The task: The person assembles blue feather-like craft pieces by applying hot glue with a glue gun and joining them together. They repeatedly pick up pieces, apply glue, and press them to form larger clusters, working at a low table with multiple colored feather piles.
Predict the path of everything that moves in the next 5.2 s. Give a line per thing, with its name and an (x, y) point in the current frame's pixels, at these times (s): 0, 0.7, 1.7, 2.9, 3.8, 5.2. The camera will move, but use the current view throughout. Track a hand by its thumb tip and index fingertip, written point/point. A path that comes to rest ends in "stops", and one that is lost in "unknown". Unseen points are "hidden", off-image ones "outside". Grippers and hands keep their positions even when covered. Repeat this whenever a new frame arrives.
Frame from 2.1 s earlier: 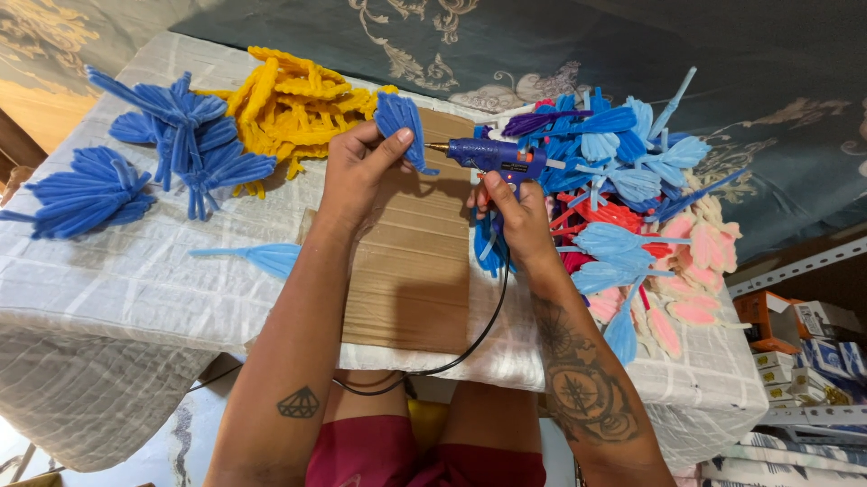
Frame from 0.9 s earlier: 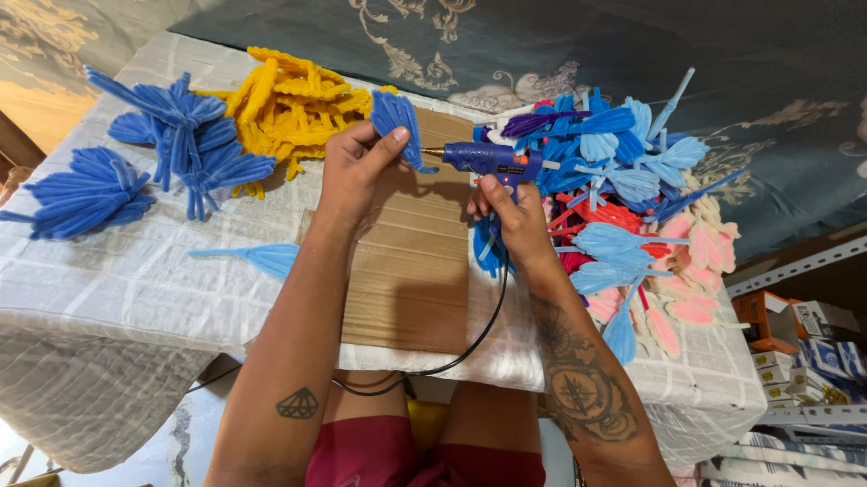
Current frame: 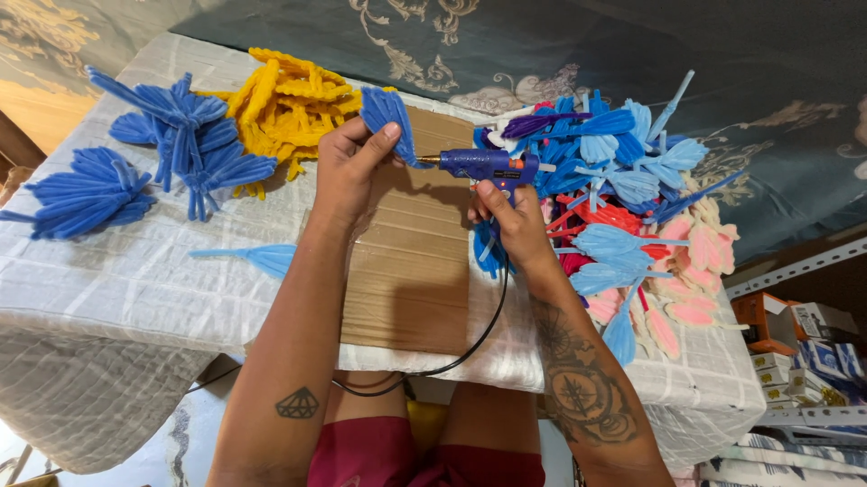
blue hot glue gun: (489, 165) (465, 177) (455, 216) stops
blue pipe-cleaner petal: (386, 118) (341, 97) (371, 108) (440, 152) (451, 155) (450, 152)
blue pipe-cleaner petal: hidden hidden (687, 152) (603, 170) (485, 177) (494, 155)
left hand: (397, 123)/(396, 138) (348, 103)/(351, 114) (376, 114)/(376, 128) (454, 162)/(452, 162) (461, 167)/(464, 164) (473, 162)/(469, 163)
right hand: (482, 179)/(483, 218) (462, 188)/(471, 205) (656, 181)/(667, 160) (636, 139)/(630, 127) (507, 174)/(498, 178) (490, 174)/(496, 162)

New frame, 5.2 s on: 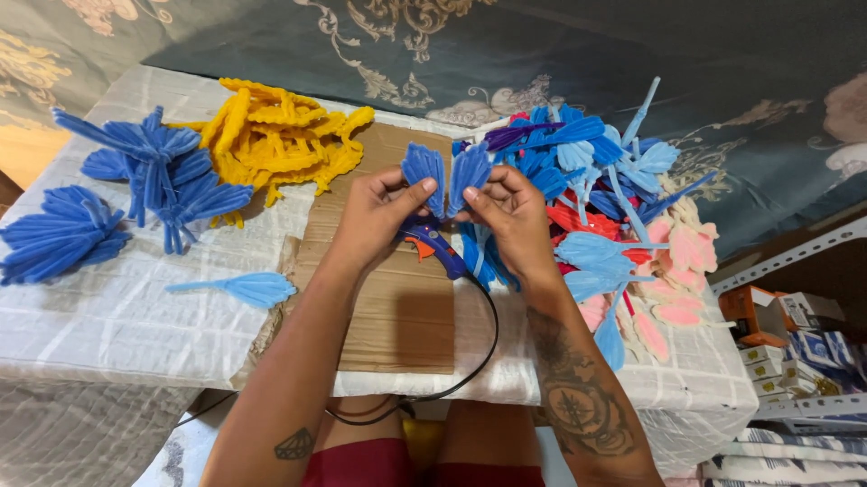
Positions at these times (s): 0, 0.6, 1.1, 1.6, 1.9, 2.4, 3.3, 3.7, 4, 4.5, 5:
blue pipe-cleaner petal: (469, 170) (465, 171) (466, 172) (463, 174) (463, 175) (455, 179) (455, 181) (459, 185) (464, 187) (455, 180) (447, 172)
left hand: (447, 181)/(444, 181) (448, 183)/(446, 178) (450, 191)/(444, 181) (459, 196)/(450, 184) (459, 193)/(448, 183) (455, 197)/(445, 189) (453, 196)/(444, 190) (451, 198)/(442, 192) (460, 206)/(451, 200) (456, 196)/(443, 197) (447, 184)/(434, 191)
right hand: (466, 190)/(472, 177) (464, 191)/(469, 180) (463, 191)/(468, 182) (460, 196)/(465, 186) (458, 196)/(464, 187) (453, 202)/(457, 192) (447, 207)/(442, 209) (434, 214)/(432, 199) (437, 216)/(436, 200) (456, 203)/(446, 191) (471, 187)/(466, 186)

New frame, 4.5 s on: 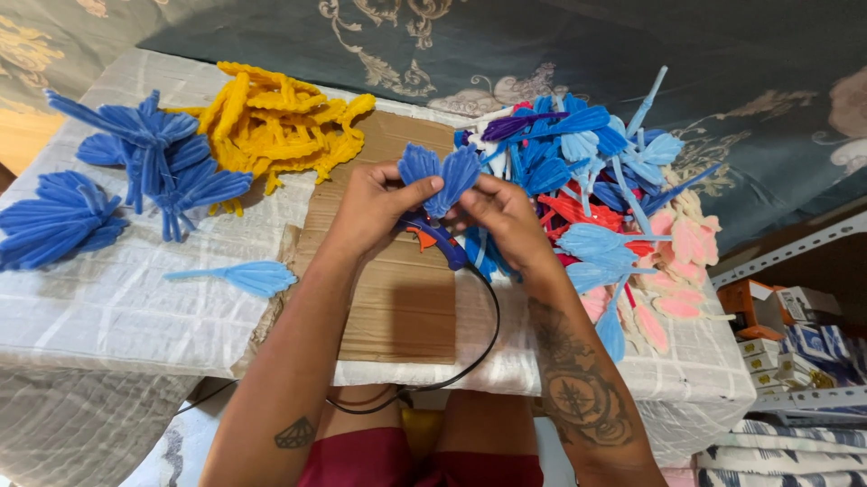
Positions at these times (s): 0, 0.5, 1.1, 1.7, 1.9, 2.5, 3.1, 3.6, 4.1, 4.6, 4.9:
blue pipe-cleaner petal: (420, 168) (413, 163) (436, 153) (443, 147) (443, 147) (442, 147) (442, 148) (438, 153) (430, 147) stops
blue pipe-cleaner petal: (459, 170) (453, 161) (475, 149) (479, 152) (479, 151) (478, 152) (477, 152) (475, 154) stops
left hand: (461, 186)/(448, 186) (453, 173)/(439, 180) (462, 189)/(452, 171) (454, 189)/(448, 184) (454, 190)/(449, 186) (457, 190)/(451, 190) (456, 191)/(451, 190) (459, 197)/(452, 192) (449, 191)/(444, 193) stops
right hand: (460, 193)/(450, 181) (476, 177)/(470, 177) (466, 185)/(464, 178) (462, 184)/(460, 183) (462, 184)/(462, 183) (459, 183)/(459, 183) (458, 184)/(458, 183) (459, 184)/(458, 182) (465, 179)/(456, 176) (465, 180)/(461, 175) (452, 190)/(453, 184)

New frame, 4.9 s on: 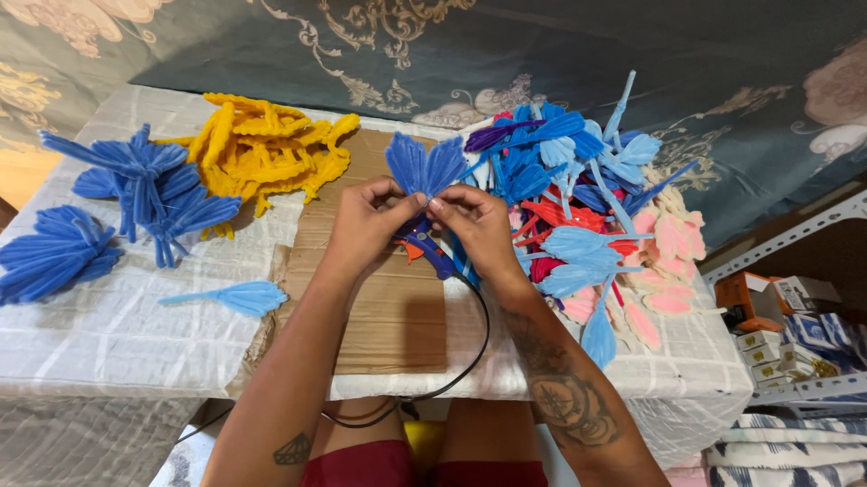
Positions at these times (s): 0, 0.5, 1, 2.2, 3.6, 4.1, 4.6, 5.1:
blue pipe-cleaner petal: (408, 160) (405, 161) (426, 157) (448, 146) (442, 150) (417, 165) (413, 164) (408, 168)
blue pipe-cleaner petal: (446, 162) (444, 161) (460, 174) (481, 162) (477, 165) (456, 168) (451, 164) (446, 172)
left hand: (424, 200)/(419, 203) (432, 198)/(426, 198) (431, 200)/(412, 166) (373, 161)/(379, 158) (406, 179)/(394, 160) (433, 203)/(424, 197) (426, 203)/(419, 202) (429, 201)/(421, 204)
right hand: (431, 201)/(432, 194) (427, 205)/(428, 191) (427, 206)/(433, 189) (449, 193)/(456, 178) (446, 199)/(451, 182) (431, 207)/(435, 191) stops

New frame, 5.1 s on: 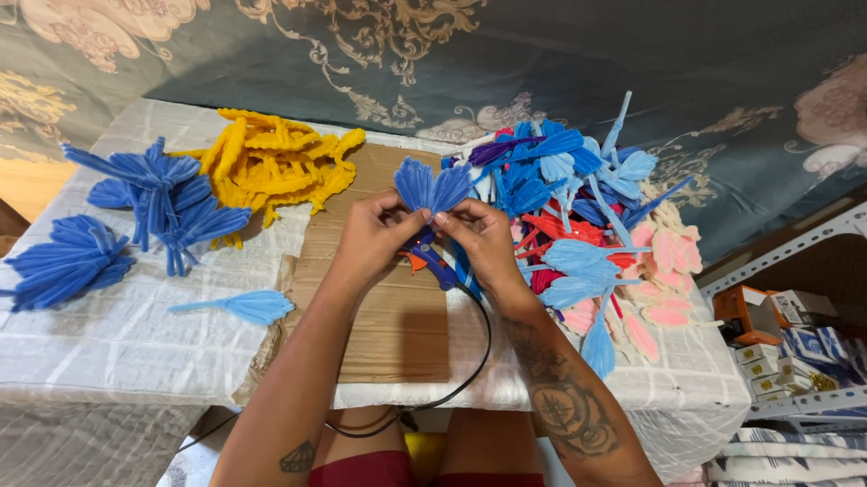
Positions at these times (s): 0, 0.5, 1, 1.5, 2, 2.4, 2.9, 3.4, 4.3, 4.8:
blue pipe-cleaner petal: (415, 183) (419, 181) (418, 180) (266, 169) (129, 168) (274, 173) (440, 206) (435, 214) (378, 181) (372, 184)
blue pipe-cleaner petal: (451, 187) (456, 183) (454, 181) (312, 172) (173, 179) (318, 177) (477, 216) (478, 211) (416, 170) (409, 167)
left hand: (434, 214)/(427, 217) (441, 216)/(436, 216) (433, 203)/(430, 200) (278, 194)/(268, 192) (132, 182)/(125, 189) (263, 208)/(262, 198) (376, 217)/(380, 213) (439, 261)/(424, 227) (406, 191)/(393, 199) (406, 190)/(395, 197)
right hand: (437, 216)/(439, 210) (441, 211)/(442, 208) (442, 211)/(443, 207) (449, 206)/(444, 199) (495, 203)/(488, 195) (496, 231)/(490, 220) (458, 234)/(458, 228) (462, 237)/(462, 225) (406, 244)/(409, 226) (428, 244)/(436, 225)

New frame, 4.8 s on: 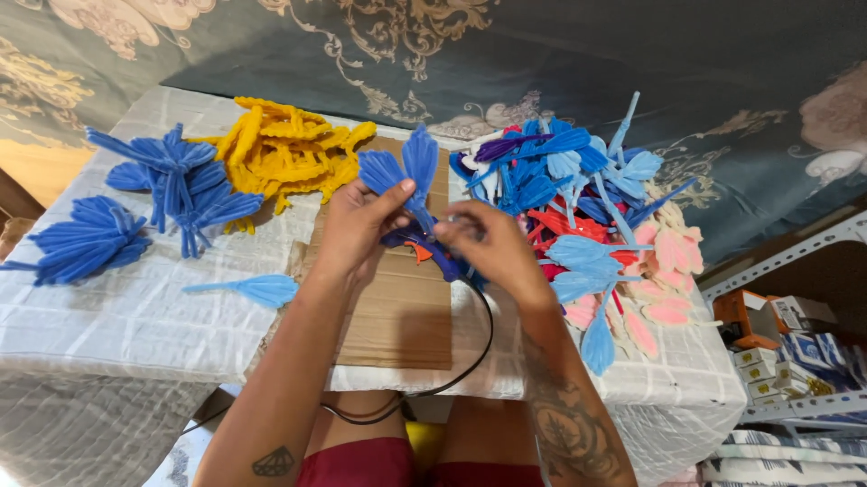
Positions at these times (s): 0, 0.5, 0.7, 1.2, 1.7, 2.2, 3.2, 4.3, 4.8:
blue hot glue gun: (423, 241) (422, 224) (470, 167) (561, 130) (494, 176) (506, 171) (528, 170) (500, 178) (495, 179)
blue pipe-cleaner petal: (383, 173) (313, 146) (274, 141) (365, 174) (400, 195) (418, 186) (379, 168) (416, 180) (404, 184)
blue pipe-cleaner petal: (420, 158) (348, 111) (305, 103) (401, 166) (438, 188) (452, 181) (415, 159) (453, 170) (440, 170)
left hand: (416, 180)/(405, 187) (356, 142)/(340, 153) (320, 125)/(310, 144) (391, 153)/(391, 176) (431, 186)/(429, 194) (450, 208)/(437, 194) (419, 185)/(404, 176) (441, 207)/(430, 196) (429, 190)/(426, 202)
right hand: (435, 234)/(443, 216) (440, 243)/(449, 242) (470, 212)/(478, 194) (519, 155)/(515, 157) (439, 208)/(456, 191) (452, 198)/(470, 186) (500, 186)/(488, 189) (448, 203)/(463, 193) (446, 203)/(459, 193)

